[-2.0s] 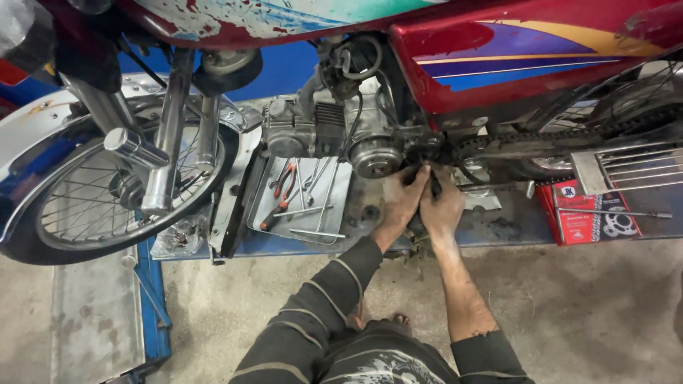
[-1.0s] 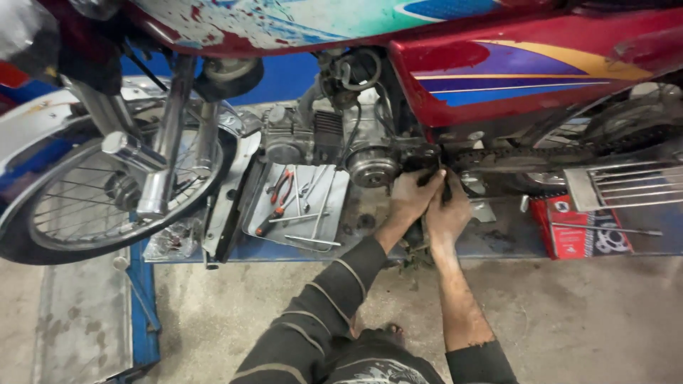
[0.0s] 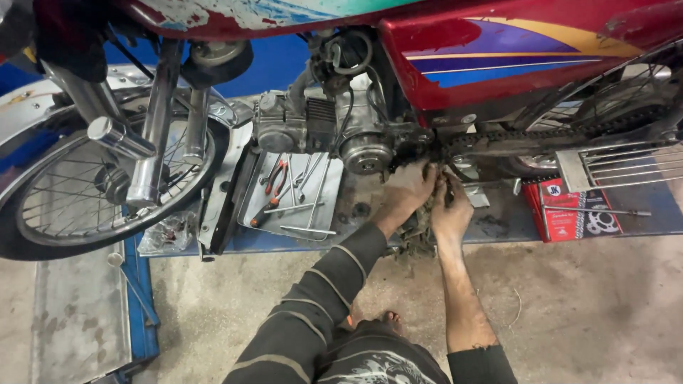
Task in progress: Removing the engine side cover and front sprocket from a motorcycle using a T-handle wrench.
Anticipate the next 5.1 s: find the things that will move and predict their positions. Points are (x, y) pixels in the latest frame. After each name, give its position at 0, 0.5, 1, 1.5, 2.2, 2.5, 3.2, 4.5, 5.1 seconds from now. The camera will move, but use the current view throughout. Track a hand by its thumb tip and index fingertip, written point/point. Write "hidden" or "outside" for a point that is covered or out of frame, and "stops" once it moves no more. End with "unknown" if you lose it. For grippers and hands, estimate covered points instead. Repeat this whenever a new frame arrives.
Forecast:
black-handled screwdriver: (448, 193) (448, 198) (440, 185) (443, 188) (432, 189) (430, 184) (435, 184) (449, 195) (428, 186)
dirty olive rag: (423, 222) (421, 223) (418, 228) (420, 232) (413, 234) (411, 234) (416, 237) (419, 232) (413, 237)
left hand: (434, 166)/(431, 170) (430, 175)/(421, 181) (431, 173)/(429, 168) (427, 174)/(423, 173) (424, 178)/(422, 178) (419, 176)/(418, 177) (416, 174)/(416, 180) (426, 179)/(423, 183) (421, 171)/(419, 178)
right hand: (445, 182)/(446, 173) (439, 193)/(448, 189) (436, 172)/(438, 168) (437, 174)/(434, 172) (422, 175)/(423, 173) (424, 175)/(422, 170) (421, 171)/(420, 174) (440, 183)/(445, 182) (421, 180)/(431, 179)

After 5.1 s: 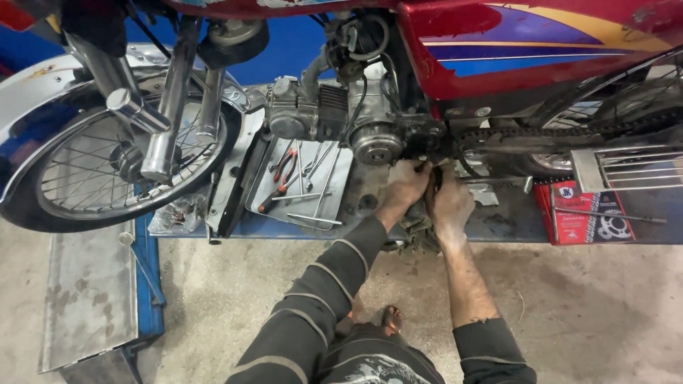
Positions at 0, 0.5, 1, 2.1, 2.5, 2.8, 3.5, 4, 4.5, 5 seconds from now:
left hand: (431, 164)/(429, 170) (433, 165)/(429, 169) (432, 160)/(429, 163) (422, 155)/(422, 169) (423, 156)/(422, 169) (427, 156)/(426, 170) (434, 159)/(431, 166) (423, 156)/(424, 167) (419, 151)/(423, 163) (425, 150)/(427, 162)
right hand: (431, 172)/(440, 172) (431, 176)/(444, 169) (437, 174)/(442, 165) (430, 160)/(431, 181) (434, 160)/(425, 178) (437, 162)/(424, 174) (439, 167)/(429, 179) (433, 164)/(428, 173) (420, 161)/(426, 159) (428, 162)/(431, 159)

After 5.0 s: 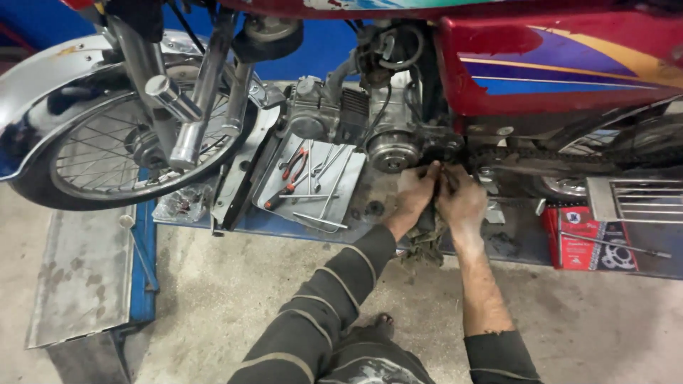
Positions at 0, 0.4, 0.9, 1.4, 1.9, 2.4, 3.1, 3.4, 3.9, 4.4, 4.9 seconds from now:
black-handled screwdriver: (448, 182) (457, 191) (451, 191) (457, 197) (451, 185) (449, 182) (447, 183) (452, 182) (446, 180) (452, 188) (452, 184)
left hand: (441, 162)/(441, 174) (443, 173)/(439, 190) (436, 170)/(436, 182) (442, 175)/(440, 188) (436, 171)/(435, 187) (438, 169)/(434, 174) (439, 169)/(436, 177) (438, 166)/(433, 176) (440, 167)/(440, 172) (446, 177)/(441, 182) (447, 176)/(443, 179)

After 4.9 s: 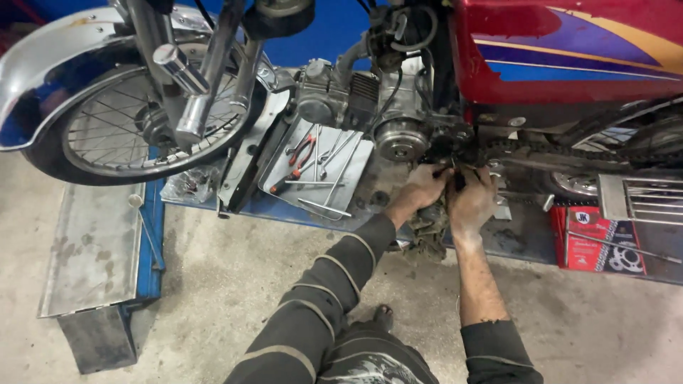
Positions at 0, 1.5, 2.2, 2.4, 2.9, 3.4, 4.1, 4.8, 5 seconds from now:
black-handled screwdriver: (459, 179) (447, 241) (480, 221) (461, 184) (454, 174) (451, 170) (461, 183) (464, 186) (466, 191)
dirty olive rag: (429, 235) (445, 228) (445, 239) (440, 247) stops
left hand: (454, 170)/(450, 174) (433, 239)/(424, 235) (421, 228)/(415, 234) (413, 194)/(411, 195) (418, 174)/(421, 181) (418, 175)/(420, 173) (420, 176)/(424, 174) (451, 164)/(445, 167) (453, 165)/(448, 170)
right hand: (451, 173)/(459, 170) (450, 242)/(451, 241) (473, 215)/(477, 215) (448, 183)/(461, 177) (444, 166)/(453, 162) (444, 168)/(452, 162) (455, 177)/(463, 174) stops

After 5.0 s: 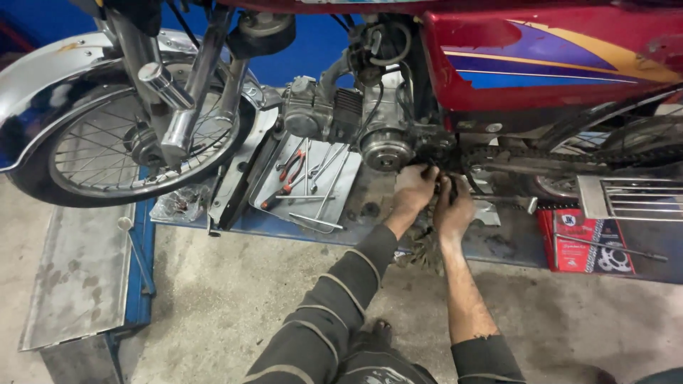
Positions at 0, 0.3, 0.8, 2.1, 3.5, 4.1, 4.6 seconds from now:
black-handled screwdriver: (451, 192) (451, 194) (438, 183) (454, 179) (450, 180) (449, 261) (439, 258)
dirty olive rag: (425, 249) (425, 249) (425, 249) (425, 249) (425, 249) (430, 239) (437, 238)
left hand: (438, 168)/(434, 174) (443, 171)/(438, 174) (428, 165)/(429, 174) (436, 159)/(438, 156) (444, 165)/(445, 161) (418, 247)/(416, 247) (434, 242)/(421, 246)
right hand: (444, 176)/(446, 175) (449, 178)/(447, 176) (432, 183)/(436, 168) (449, 163)/(447, 156) (453, 169)/(454, 158) (451, 250)/(451, 249) (430, 252)/(433, 251)

